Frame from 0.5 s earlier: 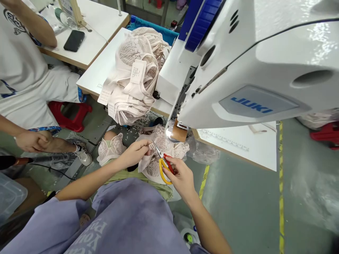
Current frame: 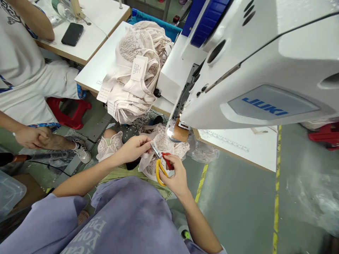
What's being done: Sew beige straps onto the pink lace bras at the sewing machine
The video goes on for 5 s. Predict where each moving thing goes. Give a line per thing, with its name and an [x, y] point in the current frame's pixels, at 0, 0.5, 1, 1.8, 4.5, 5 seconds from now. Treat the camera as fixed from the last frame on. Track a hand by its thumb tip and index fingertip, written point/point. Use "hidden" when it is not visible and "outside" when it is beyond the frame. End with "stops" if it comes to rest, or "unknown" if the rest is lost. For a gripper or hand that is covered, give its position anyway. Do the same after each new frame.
red and yellow scissors: [162, 164] [168, 165] [213, 133] stops
pink lace bra: [153, 164] [154, 161] [158, 166] [181, 164] hidden [177, 157]
left hand: [154, 143]/[152, 150] [151, 138]/[150, 144] [145, 139]/[150, 140] [180, 146]/[173, 153] unknown
right hand: [160, 169]/[163, 157] [168, 168]/[168, 159] [210, 133]/[212, 129] [192, 138]/[192, 139] unknown

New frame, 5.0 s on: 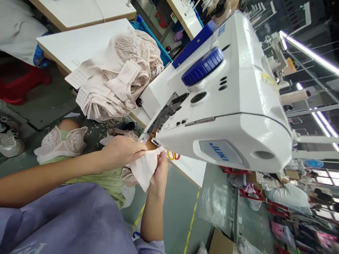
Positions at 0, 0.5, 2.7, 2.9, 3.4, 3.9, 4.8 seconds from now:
pink lace bra: [142, 169] [141, 175] [115, 176] [122, 194] [114, 198] [122, 191] [122, 190]
beige strap: hidden hidden hidden hidden hidden [198, 125] [180, 159]
left hand: [145, 151]/[143, 152] [141, 178]/[144, 163] [100, 143]/[95, 144] [122, 173]/[122, 162] [134, 176]/[122, 182] [138, 170]/[127, 176] [136, 169]/[127, 174]
right hand: [163, 152]/[150, 145] [153, 172]/[148, 173] [134, 188]/[136, 195] [131, 192]/[123, 201] [187, 141]/[183, 141] [192, 122]/[189, 125] [216, 147]/[214, 152]

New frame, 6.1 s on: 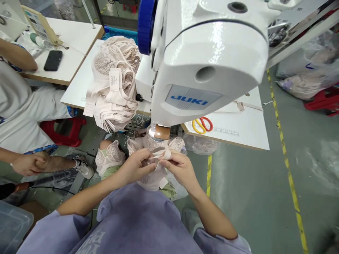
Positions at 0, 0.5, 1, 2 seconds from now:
pink lace bra: [154, 175] [161, 165] [156, 154] [165, 168]
beige strap: [165, 154] [171, 137] [160, 135] [163, 152]
left hand: [156, 164]/[150, 167] [158, 153]/[161, 145] [155, 137]/[157, 138] [161, 160]/[159, 165]
right hand: [160, 161]/[157, 160] [171, 137]/[166, 137] [169, 123]/[170, 118] [164, 155]/[162, 154]

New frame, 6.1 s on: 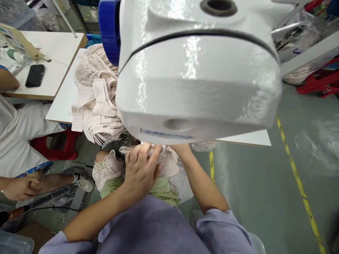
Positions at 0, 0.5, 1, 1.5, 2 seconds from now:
pink lace bra: [165, 161] [167, 161] [162, 161] [157, 160] [157, 158]

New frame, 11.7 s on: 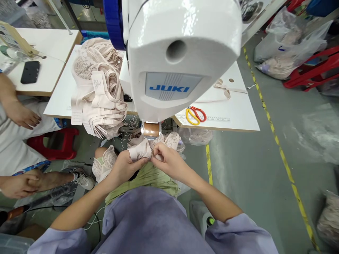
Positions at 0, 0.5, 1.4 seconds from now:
pink lace bra: [141, 151] [141, 150] [146, 160]
right hand: [153, 159]/[154, 156] [150, 156]/[150, 159] [157, 149]/[154, 148]

